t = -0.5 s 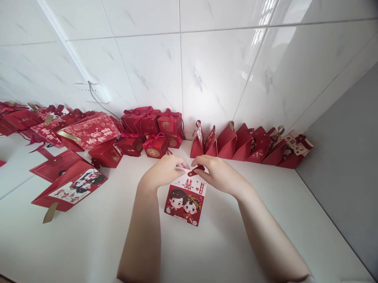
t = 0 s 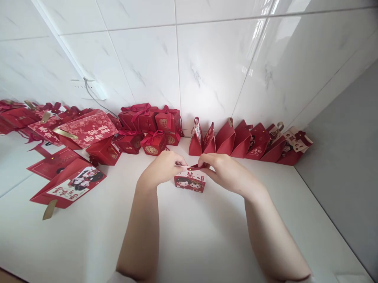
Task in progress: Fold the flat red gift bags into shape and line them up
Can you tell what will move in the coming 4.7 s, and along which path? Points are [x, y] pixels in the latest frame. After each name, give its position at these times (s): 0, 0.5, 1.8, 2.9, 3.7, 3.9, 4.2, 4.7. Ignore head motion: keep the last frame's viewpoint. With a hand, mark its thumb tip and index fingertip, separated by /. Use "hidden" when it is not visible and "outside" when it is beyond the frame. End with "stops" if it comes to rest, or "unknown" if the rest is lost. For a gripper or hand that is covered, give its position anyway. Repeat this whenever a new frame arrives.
red gift bag with cartoon wedding couple: [190, 180] [190, 180] [192, 179] [190, 159] [190, 163] [188, 172] [191, 191] [192, 199]
left hand: [184, 168]/[188, 172] [183, 170]/[175, 173] [187, 170]/[180, 173] [179, 144]/[180, 145] [188, 159]/[188, 159] [185, 170]/[185, 168] [182, 180]/[187, 180] [182, 186]/[191, 192]
right hand: [204, 168]/[200, 172] [194, 157]/[187, 158] [216, 167]/[211, 170] [200, 146]/[201, 154] [203, 146]/[203, 137] [204, 174]/[204, 155] [190, 210]/[204, 184] [190, 208]/[204, 190]

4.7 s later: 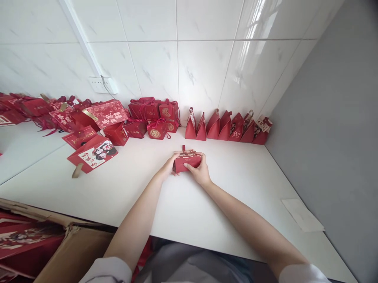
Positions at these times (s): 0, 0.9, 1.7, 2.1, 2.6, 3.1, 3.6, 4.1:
red gift bag with cartoon wedding couple: [187, 161] [190, 152] [188, 151] [187, 151] [186, 151] [187, 151] [189, 145] [194, 151]
left hand: [179, 152]/[186, 160] [184, 152]/[184, 153] [182, 151]/[185, 152] [179, 148]/[186, 150] [177, 148]/[181, 150] [178, 148]/[181, 153] [180, 149]/[183, 147] [189, 155]/[182, 145]
right hand: [185, 164]/[195, 154] [202, 154]/[197, 150] [198, 154]/[198, 159] [197, 156]/[196, 158] [194, 158]/[193, 157] [195, 155]/[191, 155] [196, 160]/[195, 149] [193, 161]/[193, 151]

